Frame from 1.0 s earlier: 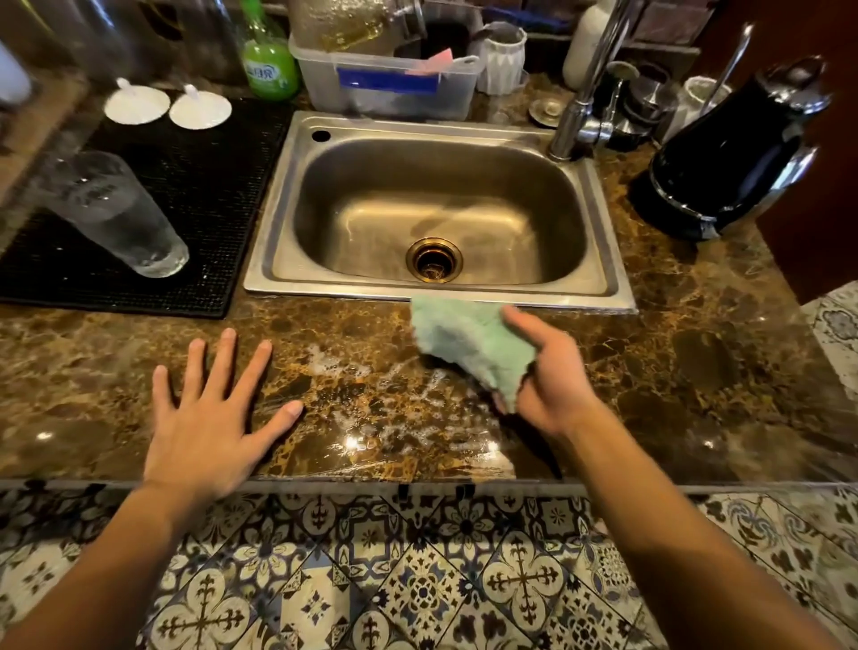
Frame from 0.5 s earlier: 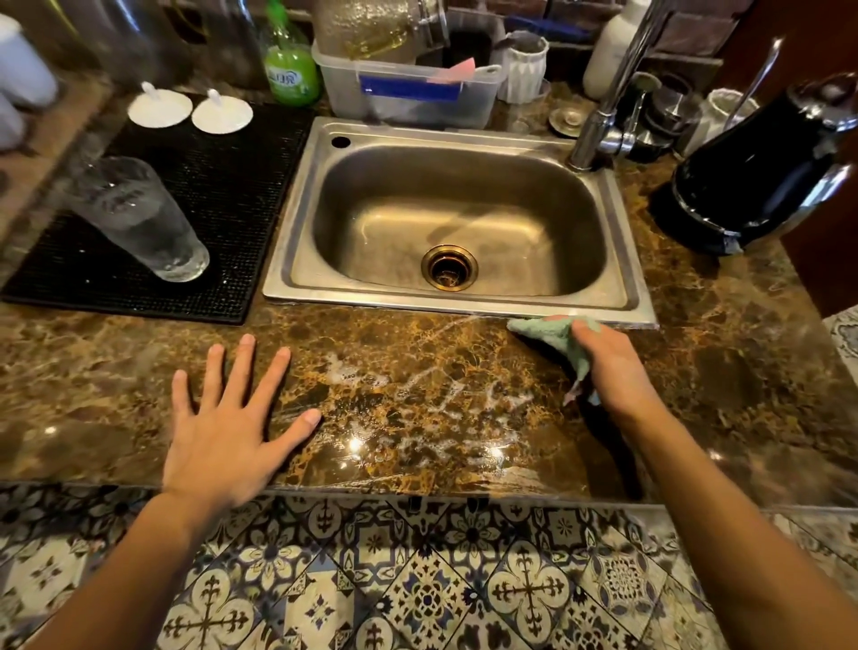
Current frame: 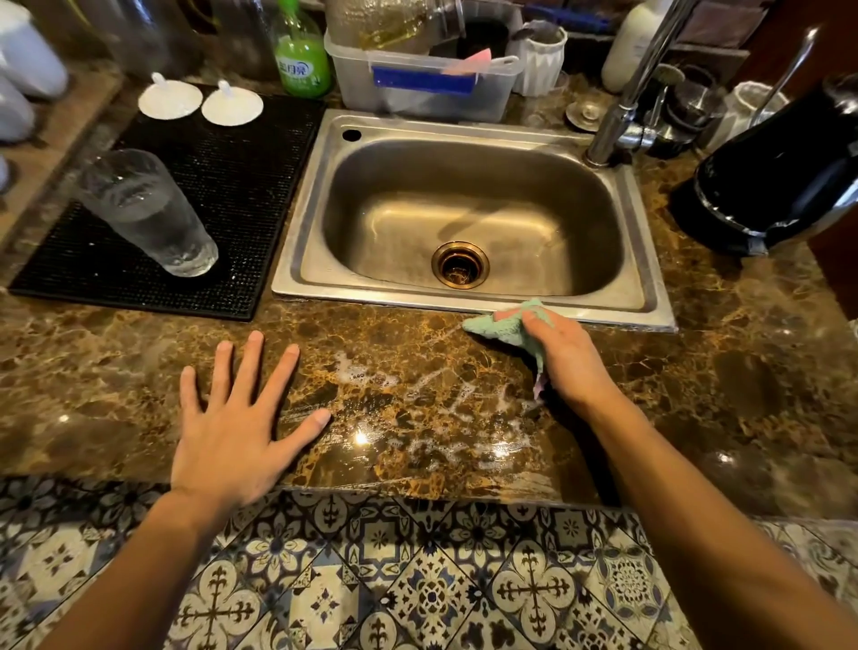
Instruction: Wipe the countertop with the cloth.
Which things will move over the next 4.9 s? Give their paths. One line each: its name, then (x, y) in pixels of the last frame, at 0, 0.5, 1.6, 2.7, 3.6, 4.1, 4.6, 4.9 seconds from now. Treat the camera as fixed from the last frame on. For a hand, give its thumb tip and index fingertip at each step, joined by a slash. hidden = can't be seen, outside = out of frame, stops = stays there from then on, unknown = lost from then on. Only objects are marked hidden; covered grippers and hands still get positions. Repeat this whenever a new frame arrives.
light green cloth: (515, 334) (376, 363) (515, 387) (565, 355) (680, 377) (453, 339) (356, 422) (433, 467)
left hand: (318, 411)/(290, 346) (309, 405)/(288, 345) (306, 402)/(288, 347) (302, 399)/(289, 346) (298, 397)/(288, 345) (291, 392)/(284, 345) (266, 392)/(269, 351) (271, 390)/(269, 353)
right hand: (527, 306)/(498, 317) (377, 339)/(371, 369) (514, 394)/(502, 370) (568, 352)/(540, 354) (713, 361)/(675, 351) (448, 342)/(430, 332) (365, 400)/(358, 424) (441, 437)/(420, 456)

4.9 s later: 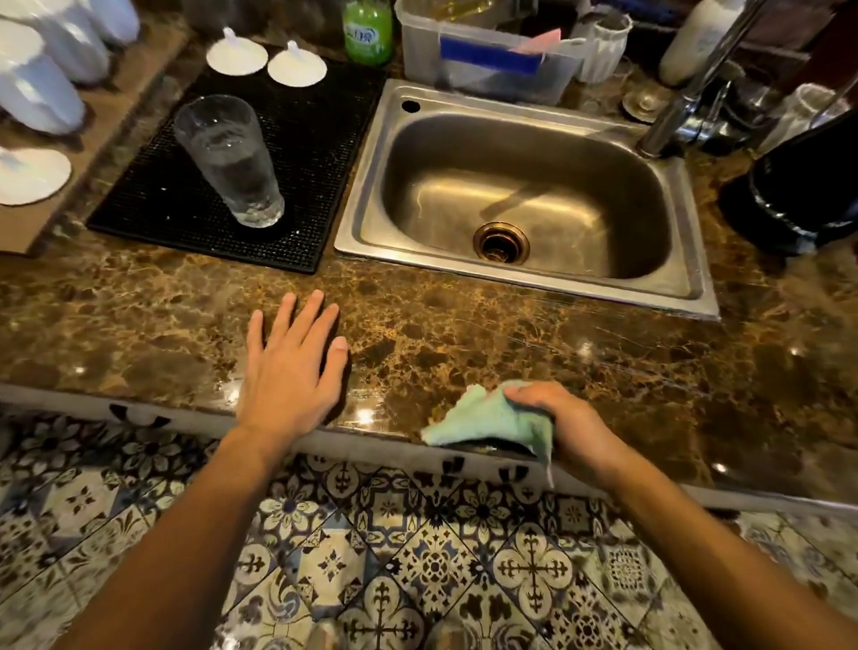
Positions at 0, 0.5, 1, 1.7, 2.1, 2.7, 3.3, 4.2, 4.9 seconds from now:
light green cloth: (491, 420) (636, 468) (625, 446) (818, 360) (491, 358) (775, 363) (390, 278) (693, 599) outside
left hand: (337, 338)/(330, 306) (555, 375)/(610, 415) (639, 438)/(629, 410) (336, 347)/(309, 319) (332, 349)/(315, 304) (337, 351)/(318, 300) (320, 341)/(304, 295) (550, 518)/(557, 523) outside
right hand: (501, 392)/(478, 409) (693, 408)/(609, 417) (733, 386)/(667, 389) (805, 377)/(806, 381) (474, 368)/(481, 341) (755, 371)/(766, 378) (371, 295)/(387, 254) (747, 597)/(673, 542) outside

